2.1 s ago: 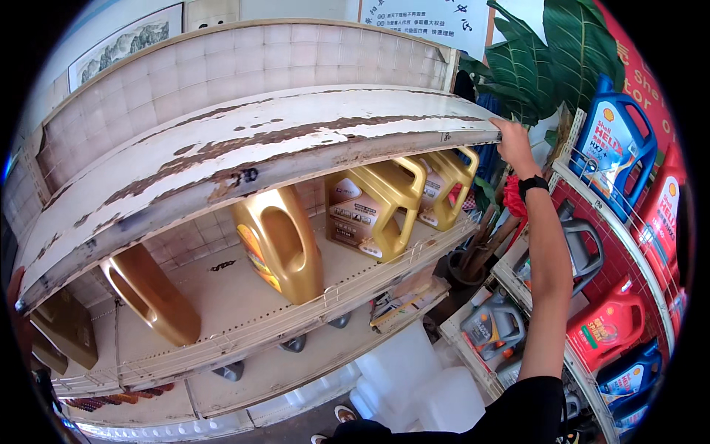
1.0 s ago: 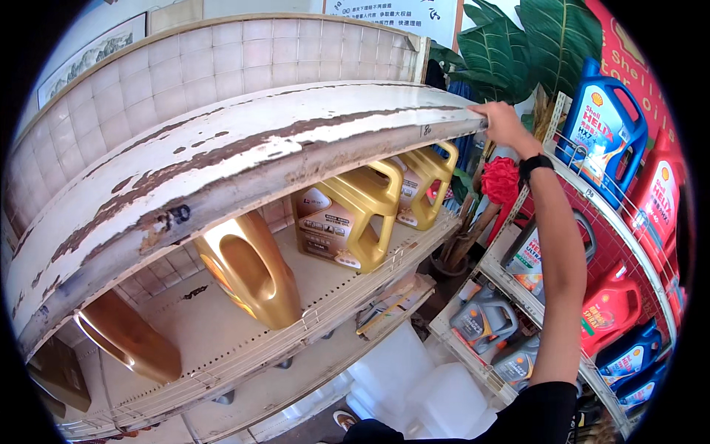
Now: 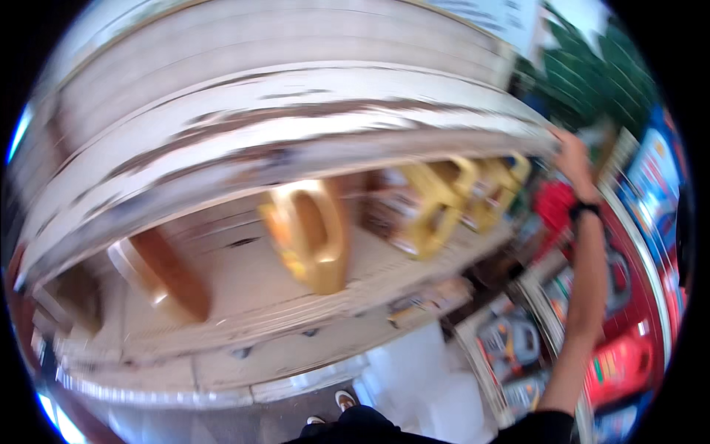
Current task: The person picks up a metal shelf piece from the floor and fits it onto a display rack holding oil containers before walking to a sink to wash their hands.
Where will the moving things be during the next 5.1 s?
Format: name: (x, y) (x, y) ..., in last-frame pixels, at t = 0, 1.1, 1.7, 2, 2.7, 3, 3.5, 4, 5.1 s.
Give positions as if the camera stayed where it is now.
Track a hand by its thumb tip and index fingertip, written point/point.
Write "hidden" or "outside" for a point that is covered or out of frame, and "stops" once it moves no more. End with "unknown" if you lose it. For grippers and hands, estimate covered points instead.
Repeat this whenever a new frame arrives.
left hand: (30, 273)/(21, 247) outside outside outside outside outside unknown
right hand: (554, 151)/(548, 127) (302, 395)/(299, 394) (283, 420)/(282, 422) outside outside outside unknown

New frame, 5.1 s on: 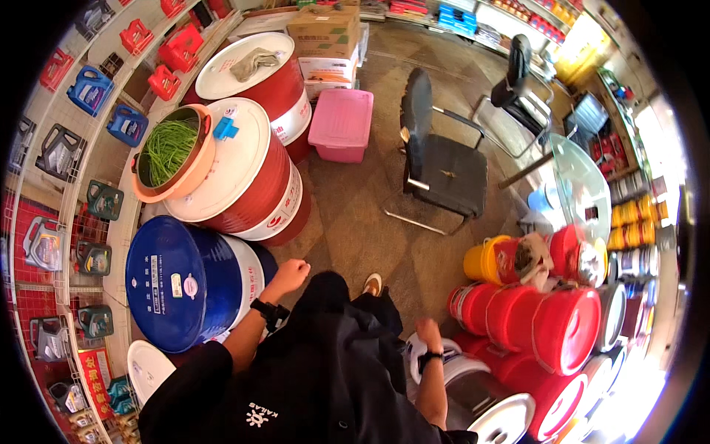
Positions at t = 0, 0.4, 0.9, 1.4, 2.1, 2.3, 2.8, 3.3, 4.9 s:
left hand: (308, 266)/(302, 272) (304, 164)/(300, 173) (305, 88)/(302, 96) (339, 37)/(339, 42) (370, 14)/(370, 18) (368, 6)/(368, 9) (339, 3)/(341, 6) outside/(317, 0) (206, 16)/(208, 16)
right hand: (416, 323)/(417, 326) (383, 146)/(381, 146) (379, 75)/(374, 75) (442, 52)/(440, 53) (421, 21)/(419, 24) (430, 24)/(429, 26) (406, 15)/(408, 17) outside outside

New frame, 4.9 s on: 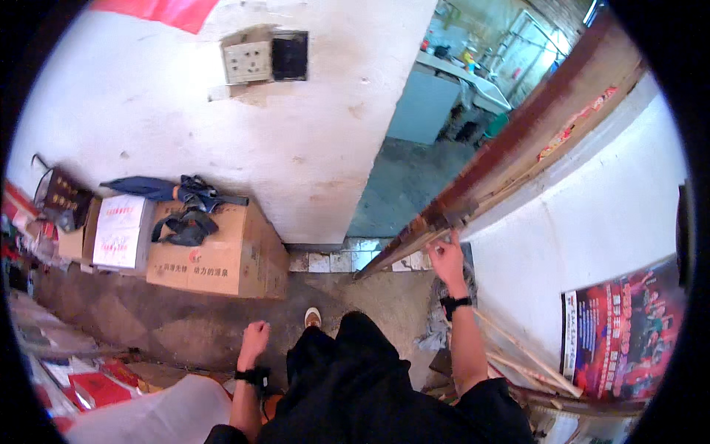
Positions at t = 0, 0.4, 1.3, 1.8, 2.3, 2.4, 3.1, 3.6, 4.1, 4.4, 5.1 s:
brown wooden door: (516, 161) (544, 219) (555, 206) hidden hidden hidden hidden hidden hidden hidden hidden
left hand: (267, 326)/(266, 334) (357, 274)/(350, 279) (451, 166)/(446, 171) (472, 103)/(468, 106) (468, 97)/(470, 100) (471, 95)/(473, 98) (472, 84)/(473, 87) (477, 85)/(479, 88) (491, 86)/(489, 88) (495, 82)/(493, 85) (495, 88)/(493, 84)
right hand: (430, 246)/(433, 245) (485, 345)/(483, 339) (488, 246)/(485, 247) (491, 122)/(488, 122) (504, 63)/(504, 62) (501, 54)/(501, 50) (487, 53)/(485, 50) (486, 51)/(485, 49) (501, 54)/(500, 54) (508, 81)/(507, 82) (488, 76)/(486, 77)

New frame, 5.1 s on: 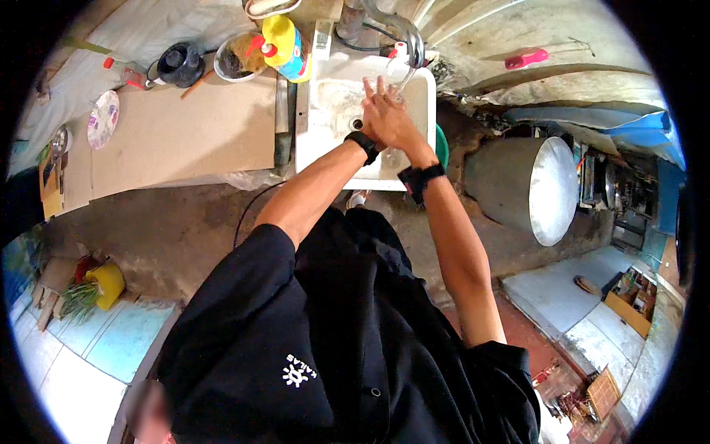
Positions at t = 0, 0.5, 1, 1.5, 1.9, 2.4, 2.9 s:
left hand: (404, 124)/(408, 100) (399, 127)/(412, 105) (407, 118)/(411, 94) (409, 120)/(412, 99) (412, 109)/(419, 88) (417, 86)/(416, 96) (393, 101)/(399, 103)
right hand: (369, 102)/(373, 86) (365, 100)/(373, 83) (369, 95)/(368, 77) (374, 95)/(375, 78) (383, 94)/(384, 82) (427, 2)/outside outside

